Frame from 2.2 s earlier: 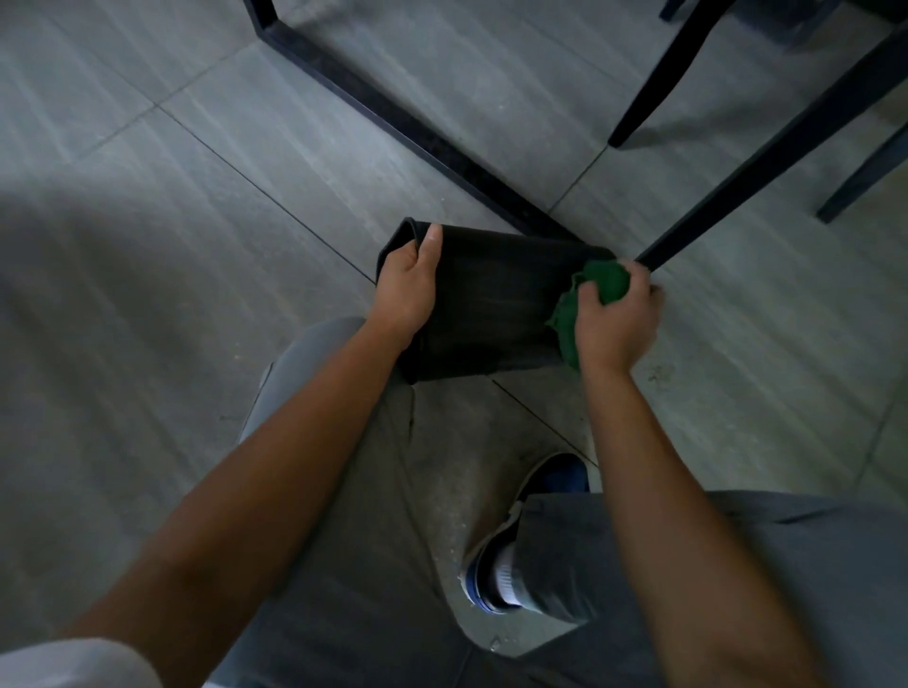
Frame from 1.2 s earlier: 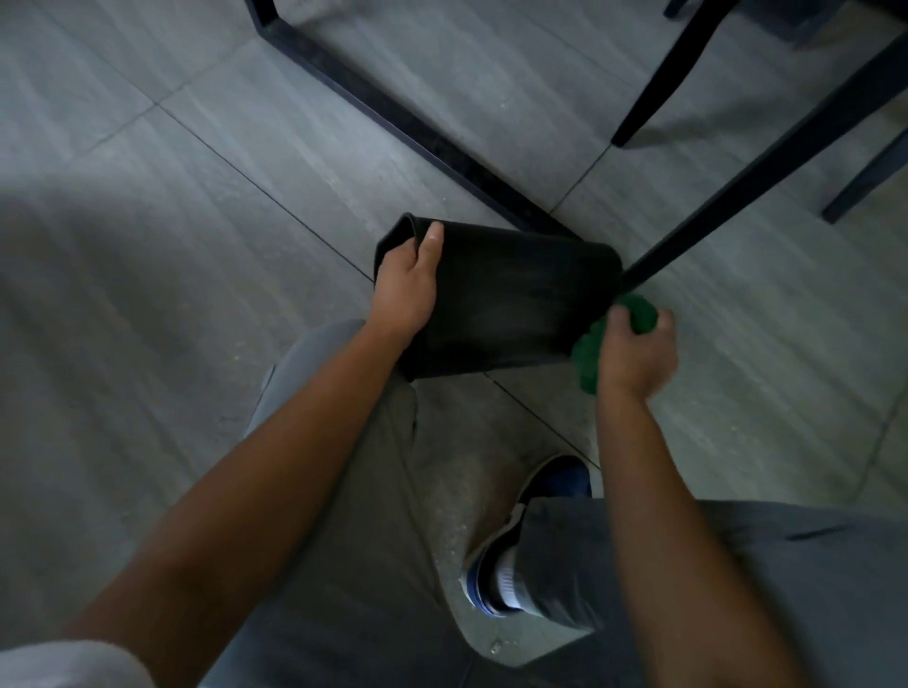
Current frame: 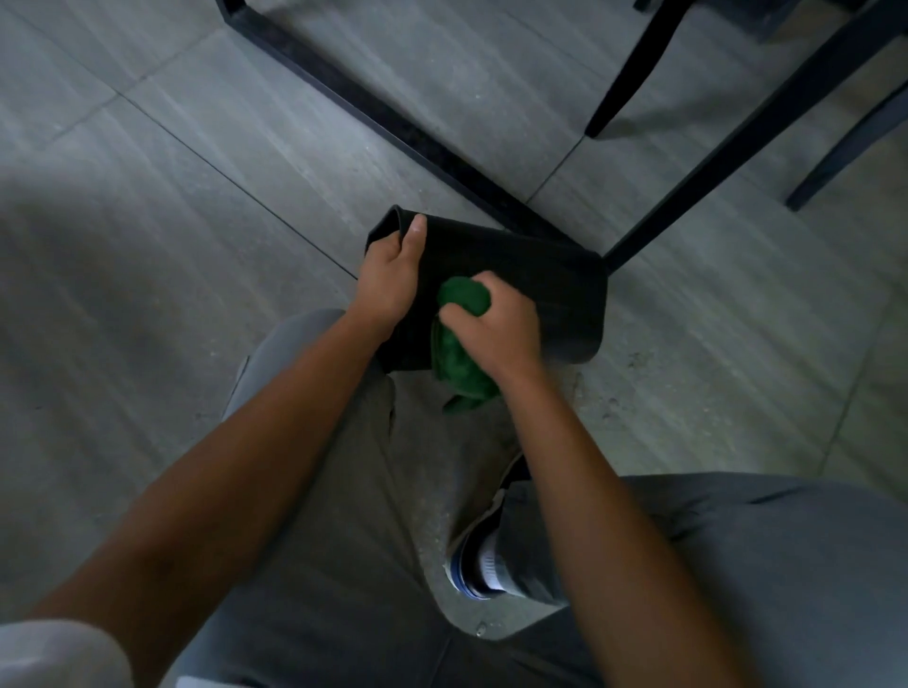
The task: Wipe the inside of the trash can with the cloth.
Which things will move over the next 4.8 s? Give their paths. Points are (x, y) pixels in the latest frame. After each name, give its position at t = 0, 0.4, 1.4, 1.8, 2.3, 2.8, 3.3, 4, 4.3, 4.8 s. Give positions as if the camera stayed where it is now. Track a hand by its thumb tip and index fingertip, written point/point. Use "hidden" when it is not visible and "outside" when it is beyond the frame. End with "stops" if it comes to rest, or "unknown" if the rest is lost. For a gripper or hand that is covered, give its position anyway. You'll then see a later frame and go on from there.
black plastic trash can: (485, 294) (484, 294) (494, 283) (494, 308) (494, 308) (461, 331) (471, 323) (464, 336) (465, 343) (460, 333)
green cloth: (465, 340) (591, 326) (580, 301) (598, 318) (467, 274) (520, 310) (561, 334) (448, 294) (549, 325) (529, 332)
left hand: (418, 216)/(440, 255) (436, 228)/(444, 239) (449, 255)/(467, 250) (469, 278)/(480, 267) (428, 217)/(458, 261) (410, 222)/(437, 256) (432, 259)/(439, 262) (419, 245)/(447, 278) (407, 247)/(425, 279) (403, 236)/(423, 270)
right hand: (446, 310)/(459, 306) (612, 280)/(611, 292) (610, 249)/(618, 255) (631, 268)/(655, 265) (446, 290)/(467, 253) (500, 304)/(519, 283) (569, 311)/(597, 307) (443, 286)/(464, 263) (557, 305)/(585, 303) (534, 319)/(561, 314)

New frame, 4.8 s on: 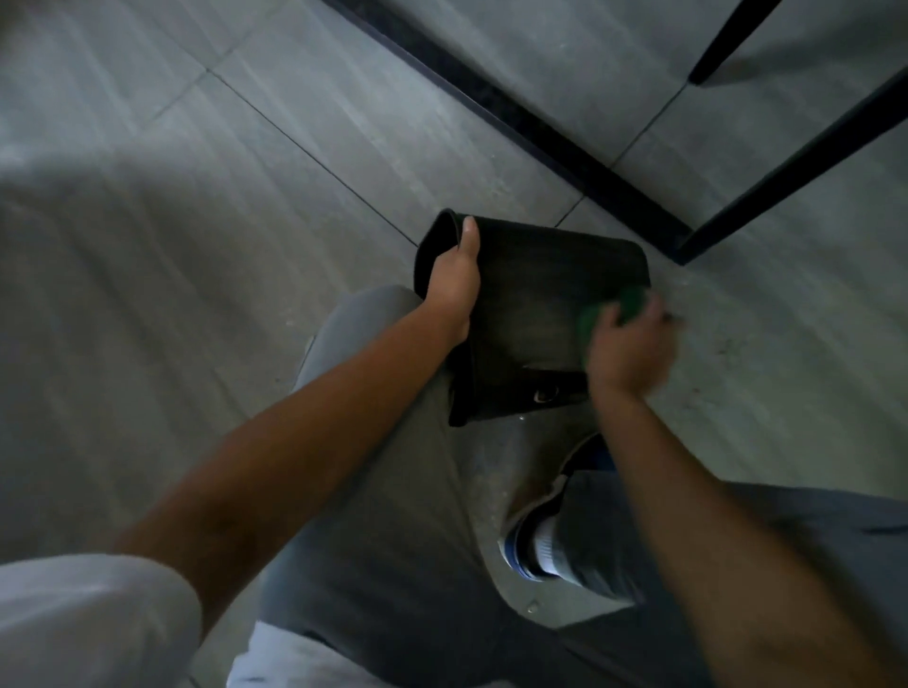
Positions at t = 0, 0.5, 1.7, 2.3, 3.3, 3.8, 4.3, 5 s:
black plastic trash can: (533, 316) (539, 319) (525, 329) (523, 324) (536, 327) (535, 328) (541, 324) (557, 323)
green cloth: (610, 316) (500, 295) (603, 318) (583, 282) (701, 238) (560, 293) (566, 268) (568, 316)
left hand: (478, 212)/(497, 247) (475, 227)/(500, 261) (465, 233)/(484, 271) (469, 230)/(488, 264) (474, 232)/(492, 264) (473, 231)/(493, 264) (490, 230)/(502, 264) (510, 219)/(519, 253)
right hand: (618, 302)/(649, 297) (494, 300)/(521, 271) (609, 274)/(626, 268) (588, 260)/(636, 249) (733, 190)/(721, 155) (553, 268)/(550, 258) (543, 248)/(569, 236) (540, 282)/(565, 274)

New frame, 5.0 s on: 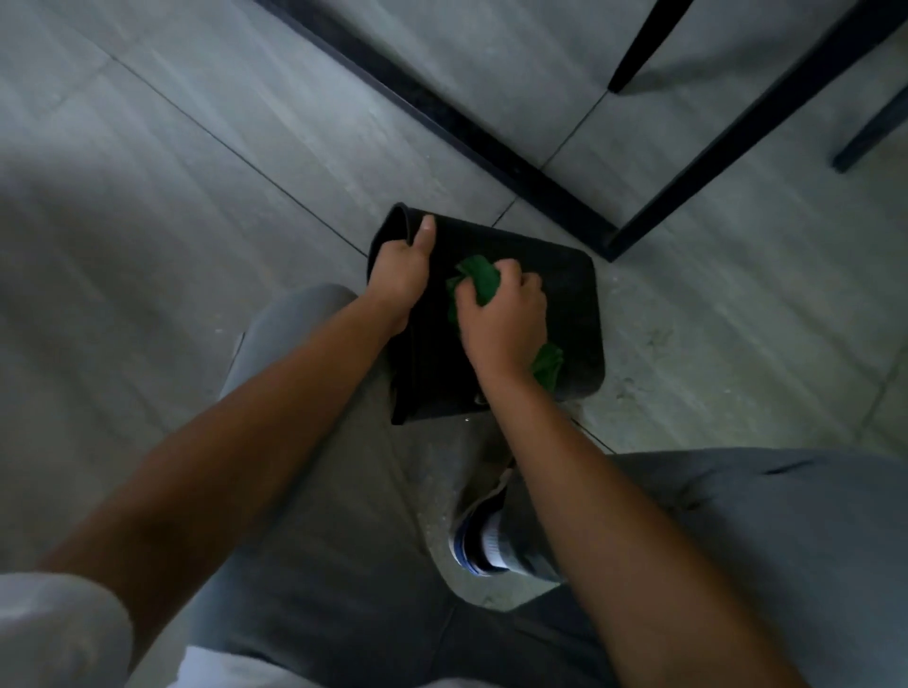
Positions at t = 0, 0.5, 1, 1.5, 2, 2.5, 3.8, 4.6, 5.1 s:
black plastic trash can: (485, 315) (466, 315) (470, 322) (477, 317) (477, 325) (479, 330) (481, 305) (480, 272) (474, 270)
green cloth: (495, 308) (555, 289) (513, 279) (461, 318) (503, 270) (579, 290) (580, 316) (467, 254) (488, 244)
left hand: (432, 213)/(444, 247) (425, 215)/(444, 256) (432, 234)/(444, 275) (430, 219)/(442, 272) (443, 232)/(452, 274) (453, 239)/(462, 284) (485, 377)/(483, 357) (401, 229)/(419, 257) (429, 235)/(421, 285)
right hand: (466, 275)/(491, 267) (545, 269)/(571, 268) (500, 262)/(523, 258) (424, 298)/(447, 282) (487, 258)/(508, 250) (582, 261)/(605, 269) (594, 282)/(602, 289) (463, 273)/(495, 243) (484, 261)/(510, 241)

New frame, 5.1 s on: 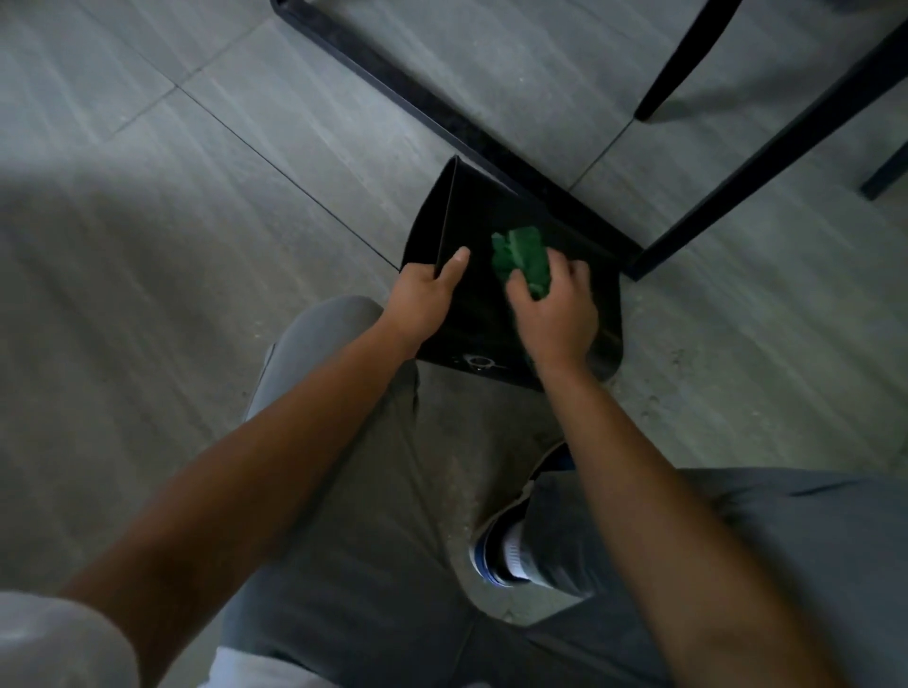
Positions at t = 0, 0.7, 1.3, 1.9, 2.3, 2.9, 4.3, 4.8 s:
black plastic trash can: (511, 284) (496, 290) (502, 285) (511, 289) (511, 288) (492, 293) stops
green cloth: (522, 261) (551, 280) (539, 276) (517, 256) (501, 277) (535, 243) (607, 249) (621, 279)
left hand: (470, 250)/(459, 297) (440, 254)/(444, 284) (452, 246)/(453, 297) (445, 252)/(449, 304) (446, 250)/(449, 296) (479, 274)/(444, 320) (473, 260)/(475, 252) (446, 229)/(461, 242)
right hand: (519, 276)/(543, 259) (535, 286)/(570, 279) (553, 254)/(563, 240) (497, 268)/(539, 261) (486, 305)/(520, 282) (527, 231)/(542, 229) (625, 213)/(617, 225) (646, 236)/(648, 257)

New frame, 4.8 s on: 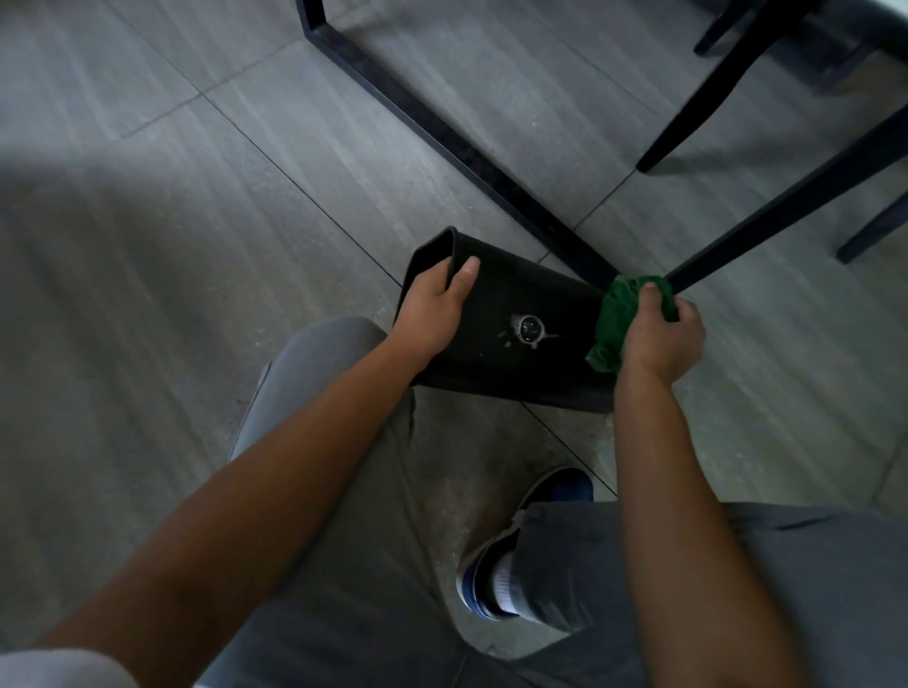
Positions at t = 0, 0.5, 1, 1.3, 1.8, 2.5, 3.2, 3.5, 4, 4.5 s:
green cloth: (629, 318) (531, 298) (613, 291) (519, 289) (513, 285) (594, 326) (504, 297) (617, 307) (606, 290) (627, 304)
left hand: (472, 258)/(485, 271) (453, 238)/(482, 260) (462, 255)/(481, 267) (452, 237)/(479, 261) (465, 256)/(485, 272) (461, 251)/(482, 264) (465, 243)/(491, 277) (465, 249)/(490, 264) (470, 254)/(492, 269) (474, 254)/(493, 270)
right hand: (656, 280)/(653, 300) (527, 284)/(553, 268) (617, 288)/(637, 281) (499, 302)/(516, 269) (494, 291)/(514, 267) (611, 280)/(611, 283) (492, 287)/(510, 255) (600, 286)/(653, 284) (586, 278)/(630, 268) (610, 289)/(653, 286)

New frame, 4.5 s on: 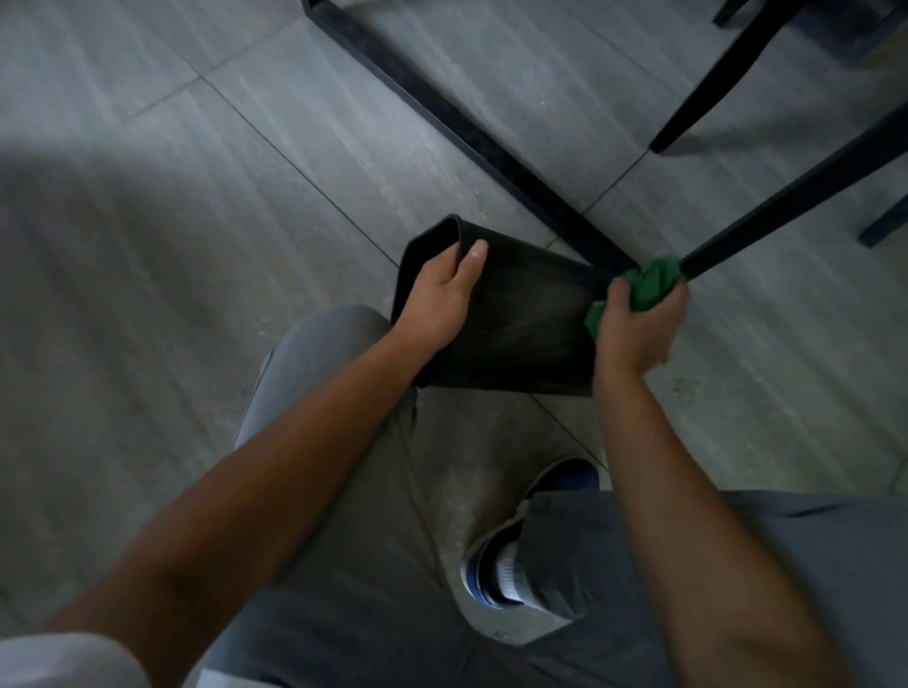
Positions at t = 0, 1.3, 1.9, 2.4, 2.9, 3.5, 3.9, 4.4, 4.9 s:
black plastic trash can: (514, 312) (520, 312) (523, 317) (528, 313) (520, 314) (532, 323) (536, 325) (536, 322) (528, 318)
green cloth: (638, 292) (600, 283) (609, 281) (537, 266) (625, 273) (579, 249) (621, 265) (582, 270) (723, 253)
left hand: (478, 241)/(498, 257) (476, 245)/(497, 260) (490, 251)/(508, 275) (492, 245)/(513, 266) (498, 254)/(513, 275) (502, 259)/(510, 285) (505, 260)/(514, 291) (504, 254)/(517, 281) (488, 243)/(504, 276)
right hand: (621, 277)/(666, 273) (587, 273)/(609, 268) (602, 272)/(616, 275) (525, 271)/(540, 252) (616, 262)/(645, 259) (561, 246)/(591, 236) (602, 258)/(642, 250) (591, 238)/(590, 245) (808, 166)/(764, 193)

